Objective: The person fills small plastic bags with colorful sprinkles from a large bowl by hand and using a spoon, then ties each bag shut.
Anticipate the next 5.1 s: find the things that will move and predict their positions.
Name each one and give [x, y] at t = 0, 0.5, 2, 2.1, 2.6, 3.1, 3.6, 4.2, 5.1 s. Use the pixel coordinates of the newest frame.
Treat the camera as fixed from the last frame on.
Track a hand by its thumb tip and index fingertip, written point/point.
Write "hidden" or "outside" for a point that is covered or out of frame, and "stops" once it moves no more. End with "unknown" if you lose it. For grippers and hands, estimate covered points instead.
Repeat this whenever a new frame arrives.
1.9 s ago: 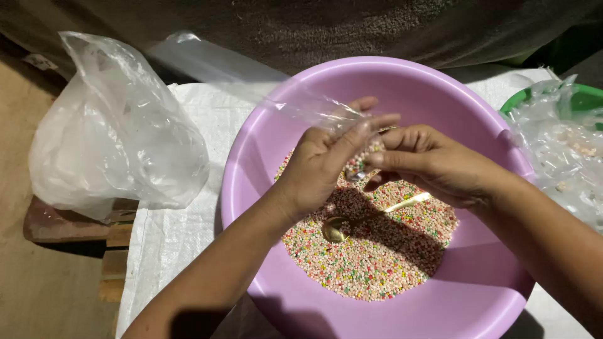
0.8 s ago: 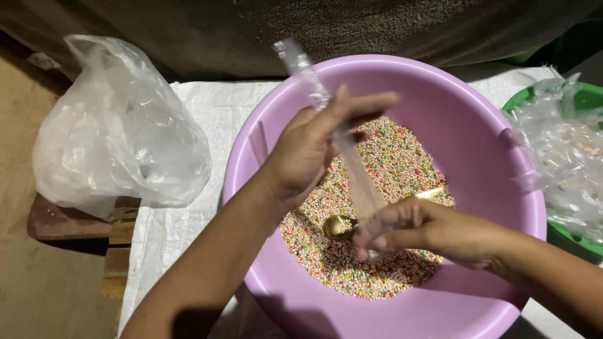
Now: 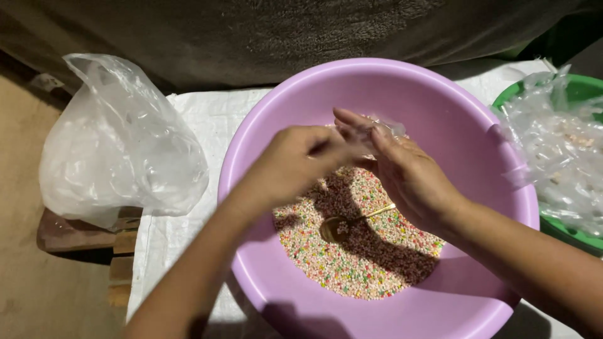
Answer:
small clear plastic bag: [369, 137] [372, 143] [330, 142] [335, 145] [356, 140] [379, 146] [401, 149] [409, 175] [359, 85]
left hand: [366, 148]/[353, 167] [362, 159]/[369, 139] [337, 158]/[349, 157] [342, 162]/[347, 164] [368, 174]/[367, 191] [368, 169]/[358, 198] [367, 190]/[350, 216] [361, 221]/[343, 232] [371, 80]/[371, 112]
right hand: [375, 131]/[339, 115] [364, 152]/[329, 131] [336, 156]/[322, 167] [340, 166]/[327, 158] [365, 148]/[357, 135] [403, 119]/[395, 123] [450, 91]/[439, 87] [560, 44]/[535, 78] [368, 107]/[353, 41]

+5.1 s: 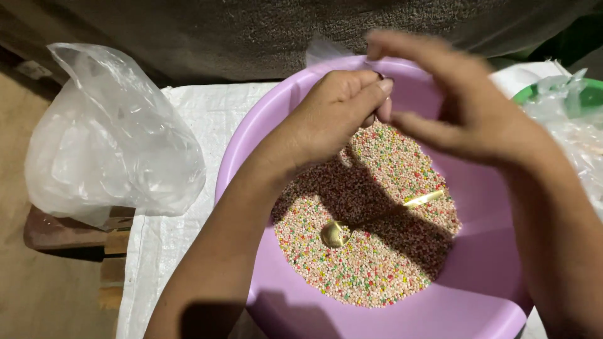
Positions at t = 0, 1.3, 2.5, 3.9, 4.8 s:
small clear plastic bag: [377, 89] [370, 106] [363, 67] [387, 58] [394, 66]
left hand: [390, 85]/[388, 118] [397, 97]/[374, 102] [373, 61]/[372, 70] [388, 67]/[394, 61] [397, 100]/[379, 74]
right hand: [387, 114]/[374, 42] [386, 88]/[382, 107] [374, 89]/[372, 74] [392, 70]/[399, 69] [407, 59]/[413, 66]

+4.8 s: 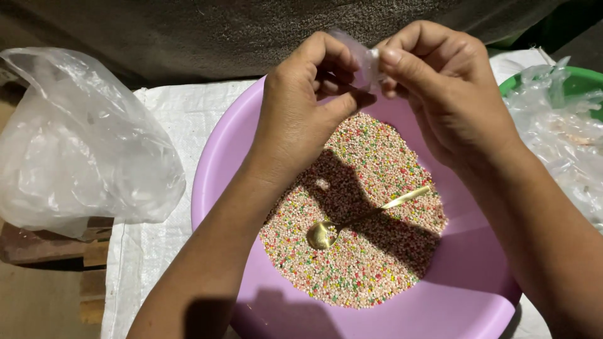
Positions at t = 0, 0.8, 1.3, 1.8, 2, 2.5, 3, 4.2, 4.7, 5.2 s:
small clear plastic bag: [367, 64] [384, 67] hidden hidden hidden hidden hidden hidden hidden hidden
small clear plastic bag: hidden hidden hidden hidden hidden hidden [101, 149] [375, 93] [354, 132] [337, 157]
left hand: [374, 99]/[352, 73] [375, 112]/[354, 95] [403, 70]/[380, 40] [111, 116]/[83, 100] [98, 149]/[99, 145] [154, 171]/[155, 169] [116, 150]/[100, 155] [410, 144]/[387, 179] [364, 94]/[363, 92] [376, 114]/[370, 106]
right hand: [380, 56]/[387, 63] [397, 33]/[404, 51] unknown

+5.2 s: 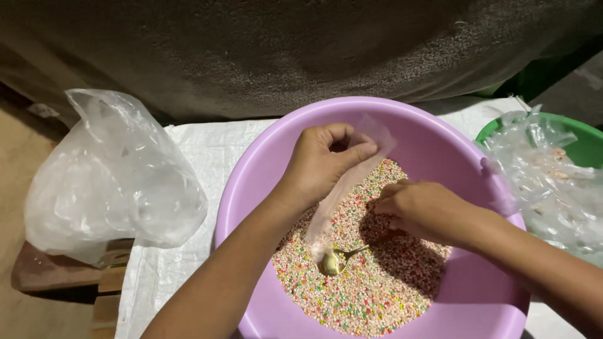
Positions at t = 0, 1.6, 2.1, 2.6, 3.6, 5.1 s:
small clear plastic bag: [344, 186] [355, 166] [352, 167] [346, 168] [343, 164] [412, 118]
gold metal spoon: [366, 248] hidden hidden [432, 106] [360, 233] [360, 233]
left hand: [377, 150]/[371, 143] [377, 165]/[369, 146] [375, 161]/[370, 142] [375, 160]/[368, 139] [369, 148]/[365, 134] [386, 185]/[401, 178]

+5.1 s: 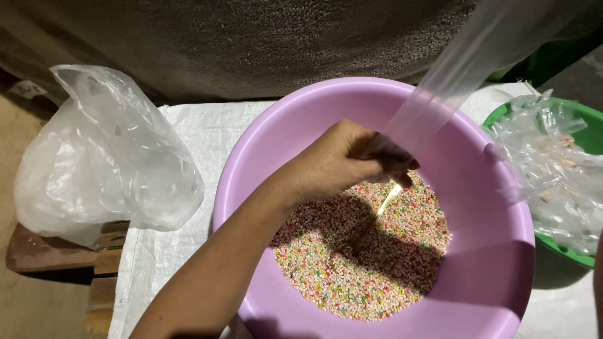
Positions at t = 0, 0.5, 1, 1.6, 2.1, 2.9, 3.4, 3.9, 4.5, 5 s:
small clear plastic bag: [433, 99] [417, 98] [435, 104] [372, 189] [390, 211] [396, 207] [435, 166] [393, 182] [326, 238] [341, 236]
left hand: [401, 171]/[418, 165] [411, 175]/[424, 166] [411, 182]/[419, 195] [419, 231]/[444, 228] [430, 258]/[446, 260] [400, 258]/[418, 279] [388, 250]/[404, 261] [389, 237]/[407, 260] [385, 227]/[386, 242] [379, 230]/[388, 219]

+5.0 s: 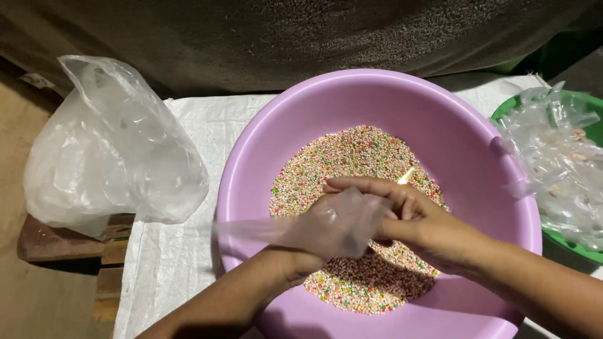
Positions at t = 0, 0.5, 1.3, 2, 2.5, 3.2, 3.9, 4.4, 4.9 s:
small clear plastic bag: [339, 226] [383, 220] [374, 180] [406, 174] [394, 151] [360, 133] [350, 153] [362, 162] [358, 151]
left hand: [378, 221]/[387, 210] [377, 192]/[403, 223] [380, 219]/[385, 240] [370, 258]/[364, 273] [416, 177]/[409, 161] [361, 121]/[345, 148] [335, 135]/[341, 142] [394, 151]/[376, 153] [380, 145]/[360, 135]
right hand: [362, 227]/[332, 187] [380, 189]/[340, 186] [364, 167]/[361, 181] [418, 62]/[419, 80] [451, 21]/[415, 70] [371, 145]/[366, 140] [367, 176]/[369, 187] [379, 161]/[368, 166] [381, 125]/[379, 129]

